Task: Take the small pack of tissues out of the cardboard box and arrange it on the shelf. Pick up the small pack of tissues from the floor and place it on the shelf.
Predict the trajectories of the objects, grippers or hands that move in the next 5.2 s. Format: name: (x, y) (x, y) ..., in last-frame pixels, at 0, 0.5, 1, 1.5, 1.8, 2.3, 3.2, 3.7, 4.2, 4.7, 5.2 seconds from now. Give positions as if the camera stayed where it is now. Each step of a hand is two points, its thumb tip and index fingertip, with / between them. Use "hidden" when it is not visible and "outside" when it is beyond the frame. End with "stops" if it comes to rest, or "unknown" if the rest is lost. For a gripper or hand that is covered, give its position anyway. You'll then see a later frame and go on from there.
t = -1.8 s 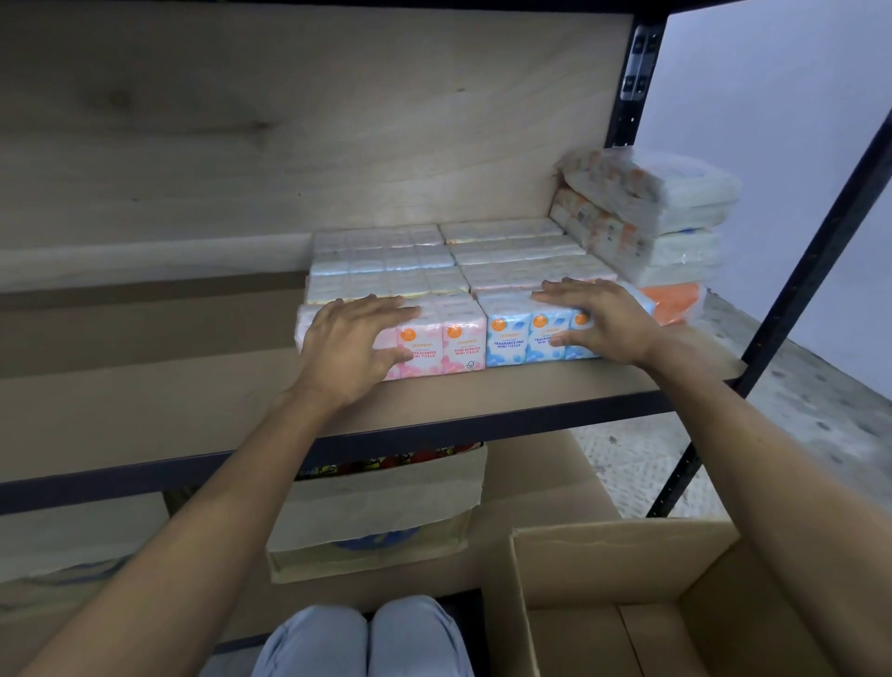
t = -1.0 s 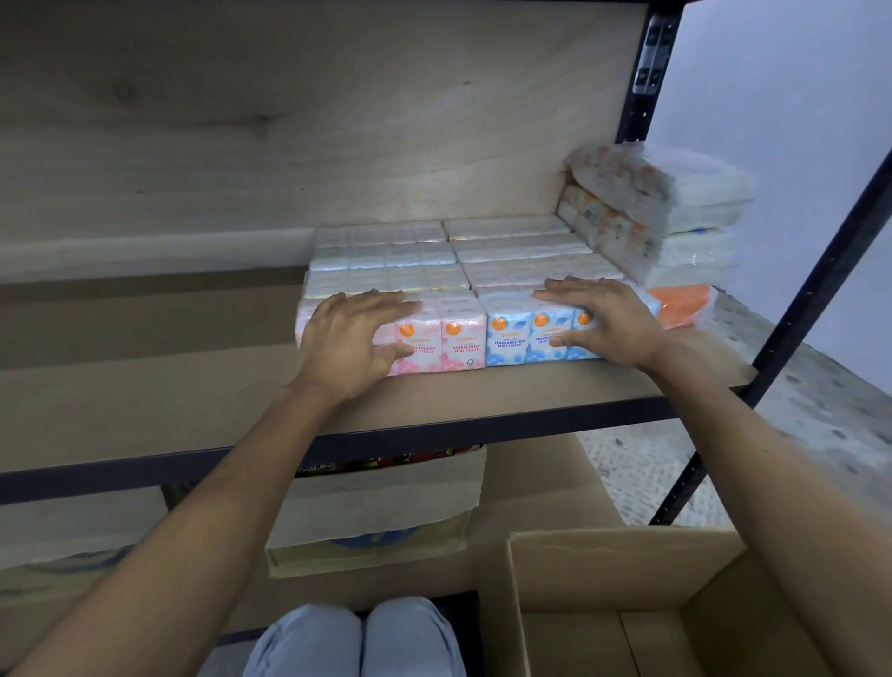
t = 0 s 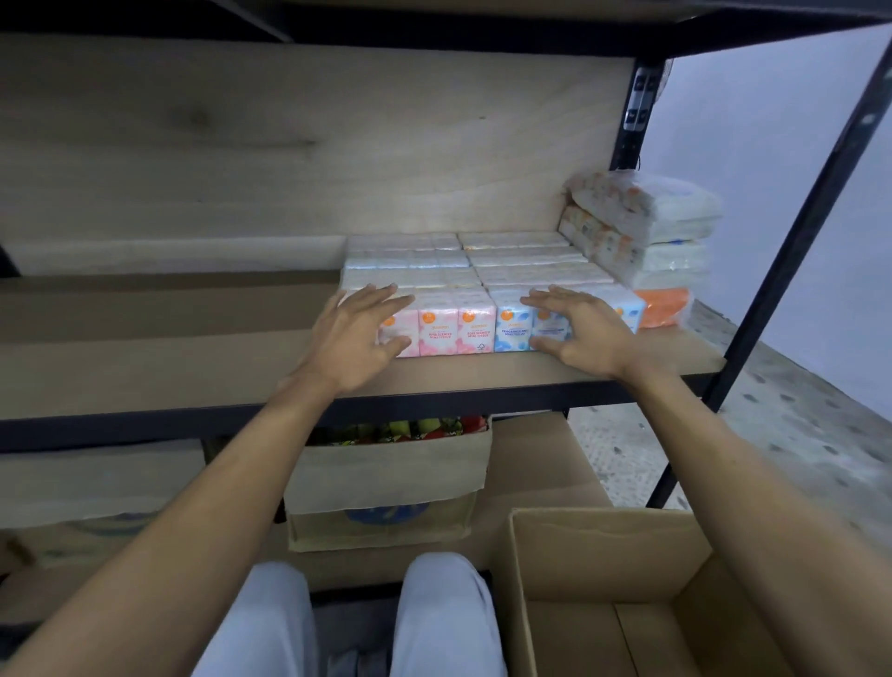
small blue tissue pack: hidden outside outside outside outside outside (316, 658) (251, 544) (195, 385) (222, 366) (223, 368)
small blue tissue pack: hidden outside outside outside outside outside (358, 655) (312, 535) (272, 381) (271, 362) (273, 363)
left hand: (406, 334)/(409, 291) (321, 448)/(328, 409) (321, 589)/(318, 549) outside/(326, 669) outside outside outside/(312, 645) (275, 561)/(242, 519) (224, 404)/(180, 359) (237, 366)/(220, 350) (234, 392)/(230, 358)
right hand: (531, 339)/(524, 294) (369, 456)/(365, 412) (339, 602)/(350, 568) outside outside outside (349, 670)/(371, 646) (295, 558)/(333, 508) (254, 396)/(303, 355) (249, 362)/(294, 341) (268, 385)/(281, 351)

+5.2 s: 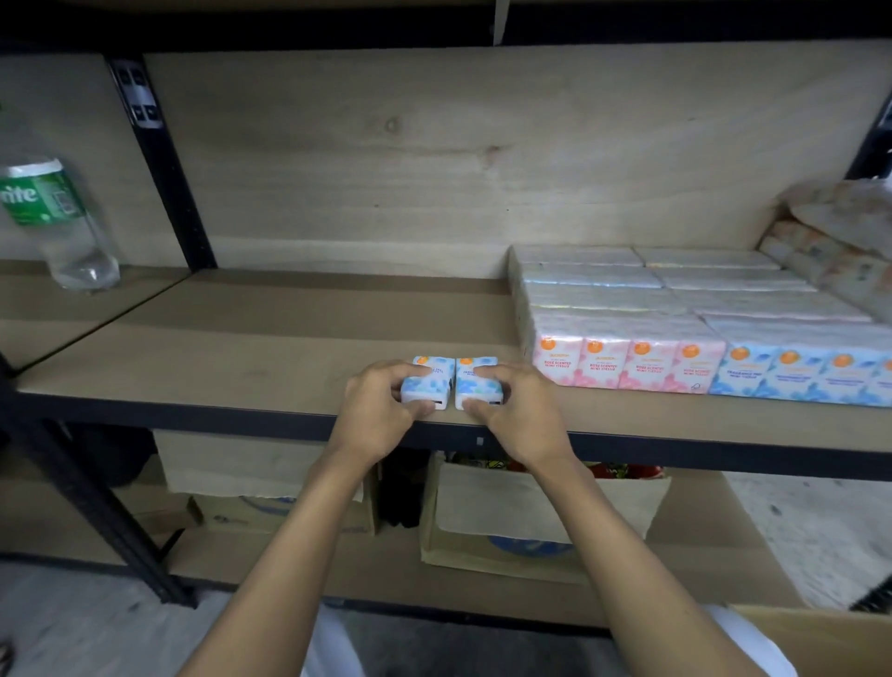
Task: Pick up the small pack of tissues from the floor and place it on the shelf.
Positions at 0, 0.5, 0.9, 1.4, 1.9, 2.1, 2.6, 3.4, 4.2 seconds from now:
small blue tissue pack: (429, 382) (430, 363) (431, 349) (431, 346) stops
small blue tissue pack: (478, 382) (472, 364) (471, 350) (470, 348) (471, 347) (470, 347) (470, 345) stops
left hand: (433, 407)/(429, 371) (436, 386)/(427, 355) (437, 369)/(430, 342) (436, 365)/(428, 339) (436, 364)/(429, 339) (434, 364)/(428, 338) (436, 372)/(428, 339) (467, 566)/(456, 515) outside
right hand: (467, 404)/(477, 368) (465, 382)/(475, 350) (464, 366)/(473, 337) (464, 360)/(475, 331) (466, 360)/(474, 332) (465, 361)/(474, 332) (467, 374)/(473, 345) (487, 590)/(487, 534) outside

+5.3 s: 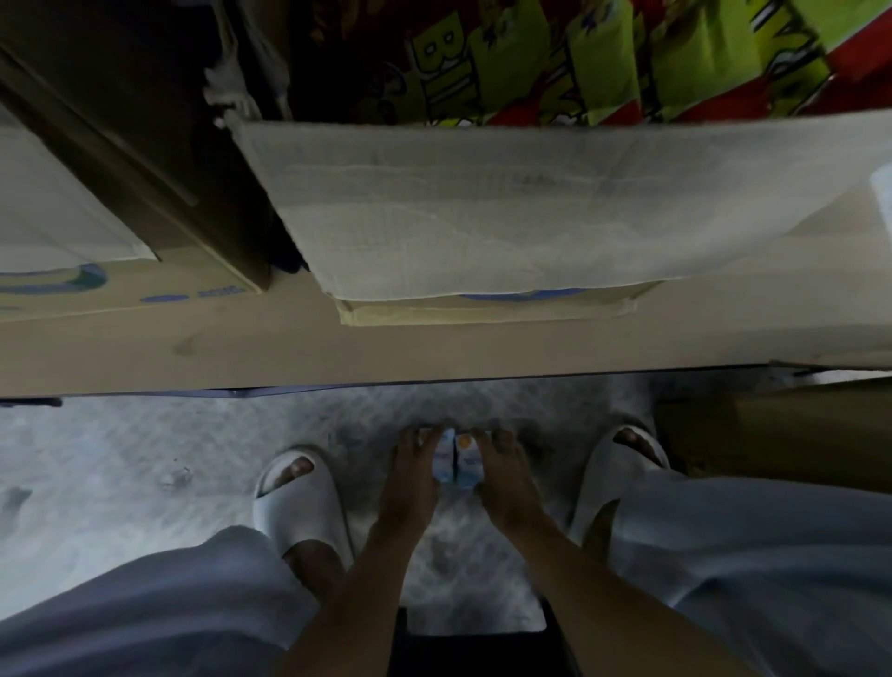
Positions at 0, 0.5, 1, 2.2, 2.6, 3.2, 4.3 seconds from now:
small blue tissue pack: (443, 456) (435, 451) (386, 460) hidden hidden hidden hidden
left hand: (430, 474)/(440, 423) (431, 459)/(435, 426) (396, 484)/(384, 411) unknown
right hand: (467, 467)/(469, 432) (483, 457)/(485, 425) (448, 514)/(461, 407) unknown

